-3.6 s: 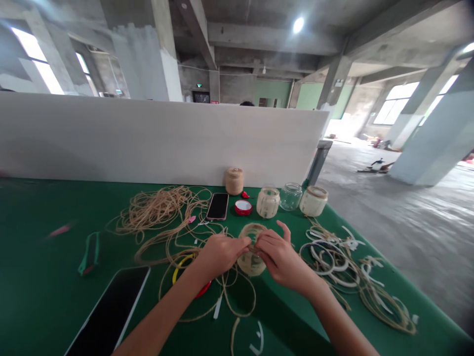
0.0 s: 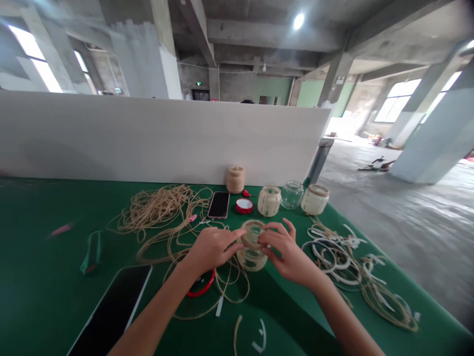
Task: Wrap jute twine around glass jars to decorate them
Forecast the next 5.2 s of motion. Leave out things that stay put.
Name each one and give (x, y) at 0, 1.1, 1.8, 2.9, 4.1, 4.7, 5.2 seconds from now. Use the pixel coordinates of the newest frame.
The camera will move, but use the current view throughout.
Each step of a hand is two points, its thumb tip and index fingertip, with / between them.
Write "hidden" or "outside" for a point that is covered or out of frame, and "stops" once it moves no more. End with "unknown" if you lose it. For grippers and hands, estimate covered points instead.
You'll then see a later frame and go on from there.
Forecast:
long strand of jute twine: (230, 262) (230, 263) (236, 272) (233, 260) (232, 262) (230, 278) (230, 264)
left hand: (242, 246)/(246, 232) (240, 244)/(244, 228) (253, 250)/(252, 239) (246, 239)/(248, 225) (243, 245)/(249, 232) (249, 253)/(251, 237) (243, 243)/(250, 228)

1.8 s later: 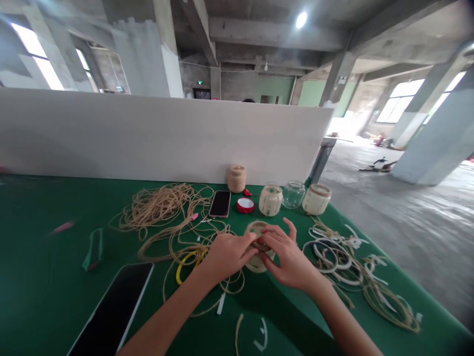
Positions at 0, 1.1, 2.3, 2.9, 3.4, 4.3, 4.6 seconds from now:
long strand of jute twine: (238, 271) (234, 259) (234, 261) (232, 276) (232, 263) (233, 264) (233, 267)
left hand: (255, 249)/(254, 238) (248, 238)/(250, 224) (245, 244)/(250, 231) (251, 252)/(253, 236) (245, 242)/(252, 227) (246, 246)/(252, 227) (247, 246)/(253, 232)
right hand: (267, 254)/(261, 250) (264, 251)/(260, 242) (276, 248)/(267, 246) (273, 252)/(264, 253) (278, 253)/(267, 251) (279, 256)/(271, 259) (276, 254)/(271, 255)

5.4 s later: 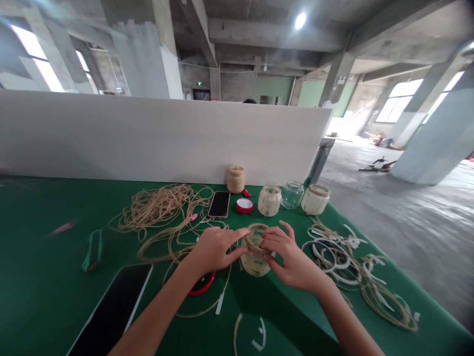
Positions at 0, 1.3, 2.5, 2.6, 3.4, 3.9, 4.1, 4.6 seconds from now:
long strand of jute twine: (230, 267) (229, 276) (230, 271) (229, 277) (231, 264) (229, 278) (231, 267) (232, 263)
left hand: (245, 250)/(248, 232) (251, 252)/(254, 237) (247, 245)/(252, 235) (251, 250)/(254, 241) (244, 242)/(252, 230) (255, 253)/(256, 238) (245, 248)/(249, 229) (247, 240)/(256, 227)

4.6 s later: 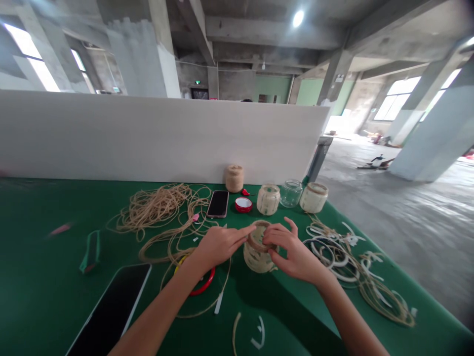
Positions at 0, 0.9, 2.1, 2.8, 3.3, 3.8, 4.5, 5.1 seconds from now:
long strand of jute twine: (230, 262) (228, 275) (229, 270) (230, 266) (229, 267) (230, 263) (229, 276) (231, 263)
left hand: (246, 239)/(255, 225) (246, 249)/(252, 234) (244, 250)/(247, 232) (241, 245)/(248, 233) (242, 250)/(246, 231) (238, 245)/(246, 231) (244, 252)/(249, 232) (240, 244)/(248, 228)
right hand: (275, 250)/(270, 254) (261, 250)/(256, 253) (263, 252)/(259, 254) (263, 255)/(260, 253) (264, 253)/(260, 254) (268, 251)/(261, 252) (265, 254)/(263, 258) (271, 255)/(266, 257)

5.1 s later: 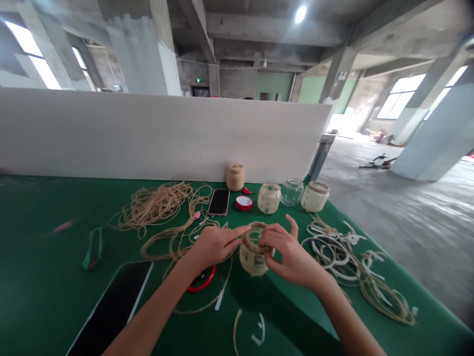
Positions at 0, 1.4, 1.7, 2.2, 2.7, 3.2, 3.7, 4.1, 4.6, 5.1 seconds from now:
long strand of jute twine: (232, 261) (232, 262) (231, 264) (232, 261) (231, 262) (229, 274) (232, 262) (227, 279) (231, 264) (231, 264)
left hand: (240, 242)/(249, 227) (242, 242)/(249, 227) (245, 242)/(250, 232) (239, 244)/(245, 223) (241, 241)/(248, 228) (252, 252)/(252, 238) (240, 243)/(247, 226) (252, 252)/(250, 240) (242, 247)/(246, 227) (244, 244)/(250, 232)
right hand: (271, 253)/(266, 255) (272, 252)/(266, 250) (260, 249)/(260, 251) (273, 252)/(264, 250) (264, 251)/(263, 249) (266, 251)/(260, 252) (271, 252)/(261, 250) (261, 255)/(255, 249) (272, 253)/(261, 251) (272, 251)/(263, 248)

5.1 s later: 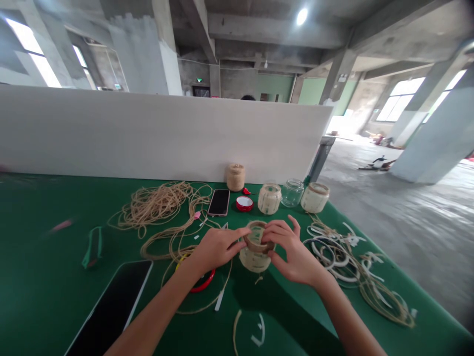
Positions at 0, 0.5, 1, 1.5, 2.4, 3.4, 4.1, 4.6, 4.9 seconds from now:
long strand of jute twine: (231, 264) (227, 280) (231, 265) (228, 279) (232, 261) (231, 263) (228, 278) (230, 272) (230, 272)
left hand: (245, 245)/(250, 233) (251, 255)/(255, 238) (244, 246)/(250, 232) (252, 252)/(252, 242) (243, 240)/(252, 228) (242, 245)/(247, 231) (251, 253)/(255, 233) (249, 246)/(254, 233) (251, 251)/(253, 234)
right hand: (273, 252)/(264, 249) (268, 258)/(263, 260) (277, 252)/(267, 252) (264, 255)/(259, 254) (273, 250)/(266, 246) (276, 252)/(263, 249) (276, 255)/(268, 255) (264, 254)/(261, 251) (269, 253)/(263, 254)

